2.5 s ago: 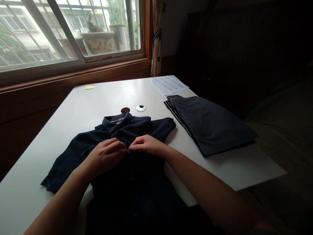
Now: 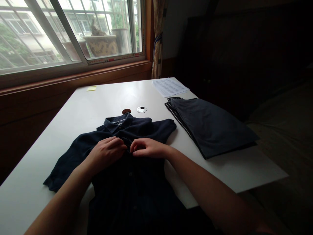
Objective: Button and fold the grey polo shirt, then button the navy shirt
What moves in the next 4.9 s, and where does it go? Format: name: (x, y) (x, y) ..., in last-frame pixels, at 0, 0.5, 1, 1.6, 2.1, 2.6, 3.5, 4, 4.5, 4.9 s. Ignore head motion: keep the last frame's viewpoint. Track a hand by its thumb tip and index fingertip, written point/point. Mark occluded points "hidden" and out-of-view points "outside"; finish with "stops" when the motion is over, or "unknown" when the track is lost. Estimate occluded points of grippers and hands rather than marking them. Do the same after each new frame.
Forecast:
left hand: (123, 150)/(126, 149) (121, 146)/(123, 144) (116, 141)/(119, 140) (116, 141)/(119, 140) (117, 142)/(120, 141) (113, 144)/(119, 142) (123, 167)/(125, 169) (122, 166)/(125, 168) (125, 162)/(129, 164) (126, 162)/(130, 163)
right hand: (134, 156)/(132, 153) (133, 153)/(132, 150) (133, 154)/(131, 150) (136, 153)/(133, 150) (135, 155)/(132, 149) (137, 154)/(134, 150) (137, 154)/(134, 152) (136, 156)/(132, 152) (135, 158)/(133, 150) (136, 154)/(137, 146)

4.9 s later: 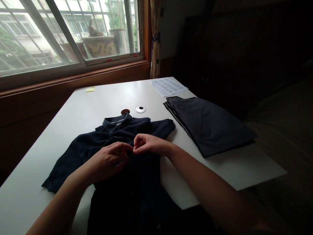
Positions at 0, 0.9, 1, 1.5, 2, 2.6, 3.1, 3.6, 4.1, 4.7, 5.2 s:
right hand: (135, 154)/(136, 146) (137, 154)/(138, 147) (138, 154)/(137, 150) (134, 159)/(133, 157) stops

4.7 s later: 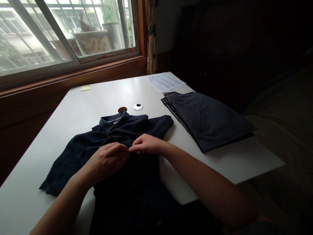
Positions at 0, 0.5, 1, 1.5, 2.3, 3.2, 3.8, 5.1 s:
left hand: (126, 158)/(129, 157) (126, 158)/(128, 156) (126, 159)/(129, 154) (126, 160)/(130, 156) (126, 160)/(128, 160) (124, 160)/(128, 158) (123, 157)/(129, 155) (106, 135)/(109, 135)
right hand: (130, 152)/(132, 155) (134, 155)/(129, 155) (132, 158)/(129, 156) (132, 158)/(129, 156) (130, 157)/(130, 157) (130, 157)/(129, 157) (129, 154)/(128, 156) (132, 158)/(134, 155)

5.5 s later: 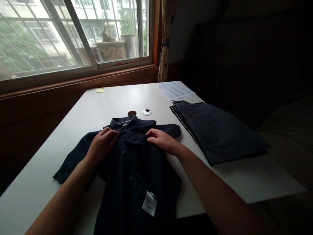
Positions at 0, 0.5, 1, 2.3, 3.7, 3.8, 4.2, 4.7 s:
left hand: (118, 136)/(120, 136) (117, 146)/(122, 146) (127, 160)/(132, 158) (127, 162)/(129, 163) (128, 161)/(133, 160) (129, 161)/(134, 161) (131, 162)/(135, 164) (134, 162)/(139, 161)
right hand: (148, 140)/(145, 138) (148, 144)/(144, 137) (151, 140)/(146, 135) (147, 144)/(145, 141) (143, 141)/(141, 141) (142, 143)/(140, 144) (146, 145)/(146, 145) (142, 148)/(143, 150)

